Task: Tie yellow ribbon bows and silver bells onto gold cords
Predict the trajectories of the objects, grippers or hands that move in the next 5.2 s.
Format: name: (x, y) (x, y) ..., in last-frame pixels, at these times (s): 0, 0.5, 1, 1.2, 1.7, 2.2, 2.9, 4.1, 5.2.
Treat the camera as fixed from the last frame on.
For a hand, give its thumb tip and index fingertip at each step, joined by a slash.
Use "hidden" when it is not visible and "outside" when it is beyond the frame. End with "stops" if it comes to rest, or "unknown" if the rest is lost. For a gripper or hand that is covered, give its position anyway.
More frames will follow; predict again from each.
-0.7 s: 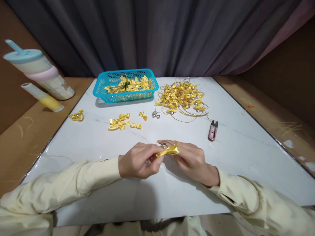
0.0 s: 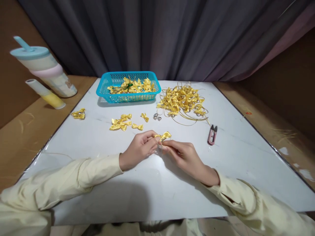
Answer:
yellow ribbon bow with bell and gold cord: (163, 137) (164, 138) (164, 140) (164, 143) (163, 145) (161, 146) (160, 146) (164, 144) (160, 143)
left hand: (163, 136)/(158, 144) (166, 142)/(161, 148) (165, 142)/(159, 149) (165, 146)/(160, 151) (164, 146)/(161, 152) (162, 144)/(159, 152) (164, 148)/(161, 153) (165, 144)/(159, 150) (163, 147)/(159, 151)
right hand: (165, 147)/(160, 149) (167, 145)/(163, 150) (174, 143)/(172, 139) (171, 147)/(167, 144) (170, 147)/(167, 147) (170, 146)/(165, 148) (165, 146)/(166, 150) (181, 138)/(176, 132) (163, 139)/(170, 149)

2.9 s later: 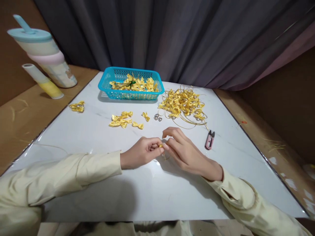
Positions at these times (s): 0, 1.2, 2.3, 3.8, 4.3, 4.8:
yellow ribbon bow with bell and gold cord: (161, 147) (165, 145) (161, 143) (167, 149) (169, 144) (170, 143)
left hand: (165, 149)/(162, 154) (166, 146)/(160, 151) (164, 148)/(159, 152) (168, 150)/(163, 156) (170, 146)/(164, 154) (171, 146)/(165, 154)
right hand: (166, 148)/(167, 152) (186, 141)/(181, 135) (165, 140)/(171, 151) (197, 143)/(201, 160) (185, 158)/(177, 161) (168, 151)/(166, 156)

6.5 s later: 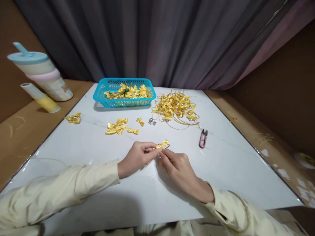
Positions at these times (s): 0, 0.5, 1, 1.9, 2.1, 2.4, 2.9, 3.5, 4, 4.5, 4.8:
yellow ribbon bow with bell and gold cord: (163, 145) (159, 140) (160, 143) (160, 146) (160, 145) (160, 155) (163, 152) (165, 160) (162, 150) (162, 146) (165, 145)
left hand: (163, 149)/(160, 157) (161, 144)/(157, 151) (160, 147)/(155, 154) (159, 151)/(155, 158) (158, 151)/(153, 159) (159, 158)/(156, 165) (161, 157)/(157, 164) (162, 165)/(158, 171) (163, 154)/(158, 160) (165, 149)/(159, 157) (167, 149)/(163, 155)
right hand: (162, 153)/(162, 166) (163, 155)/(160, 142) (168, 150)/(174, 140) (162, 156)/(165, 149) (163, 151)/(165, 150) (159, 147)/(164, 140) (167, 149)/(175, 142) (161, 149)/(168, 140) (169, 161)/(165, 155) (170, 162)/(161, 161) (166, 157)/(162, 160)

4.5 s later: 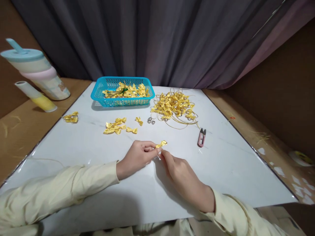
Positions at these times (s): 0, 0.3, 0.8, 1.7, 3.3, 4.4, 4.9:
yellow ribbon bow with bell and gold cord: (161, 145) (163, 144) (163, 143) (160, 145) (159, 153) (163, 156) (162, 154)
left hand: (163, 148)/(157, 157) (166, 148)/(161, 154) (164, 146)/(157, 154) (164, 147)/(155, 154) (161, 154)/(154, 161) (163, 159)/(155, 164) (160, 160)/(153, 164)
right hand: (169, 161)/(160, 160) (164, 156)/(160, 159) (162, 152)/(160, 160) (161, 151)/(164, 155) (161, 148)/(157, 132) unknown

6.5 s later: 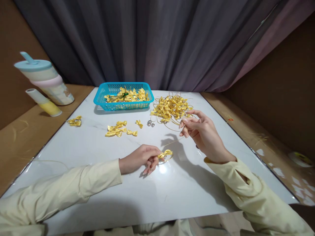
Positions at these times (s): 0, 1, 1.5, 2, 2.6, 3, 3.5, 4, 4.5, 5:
yellow ribbon bow with bell and gold cord: (165, 155) (156, 152) (152, 150) (151, 150) (151, 150) (148, 147) (152, 145) stops
pink thread snips: (201, 137) (201, 137) (200, 140) (191, 144) (176, 151) (158, 148) (162, 150) (167, 144) (159, 145) (157, 144)
left hand: (163, 153)/(161, 162) (165, 143)/(167, 145) (158, 133)/(164, 139) (156, 131)/(165, 137) (155, 130)/(164, 134) (154, 130)/(164, 133) (153, 128)/(163, 133) stops
right hand: (182, 120)/(189, 113) (154, 114)/(160, 110) (198, 134)/(203, 140) unknown

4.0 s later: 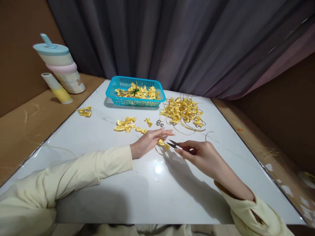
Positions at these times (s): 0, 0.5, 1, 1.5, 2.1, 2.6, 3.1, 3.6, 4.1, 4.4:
pink thread snips: (179, 147) (170, 146) (169, 146) (170, 146) (169, 146) (170, 147) (174, 146) (172, 146) stops
left hand: (166, 128)/(175, 135) (165, 128)/(176, 133) (164, 128)/(176, 133) (165, 129)/(175, 133) (163, 127)/(172, 137) (163, 127)/(167, 140) (161, 124)/(166, 135) (162, 125)/(166, 136) (162, 126)/(166, 138) (162, 127)/(165, 139)
right hand: (177, 148)/(176, 150) (169, 147)/(167, 150) (167, 147)/(168, 153) (168, 147)/(168, 153) (167, 148)/(166, 151) (167, 149)/(165, 145) (174, 149)/(173, 152) (169, 148)/(169, 152) (169, 148)/(166, 146) (167, 148)/(166, 147)

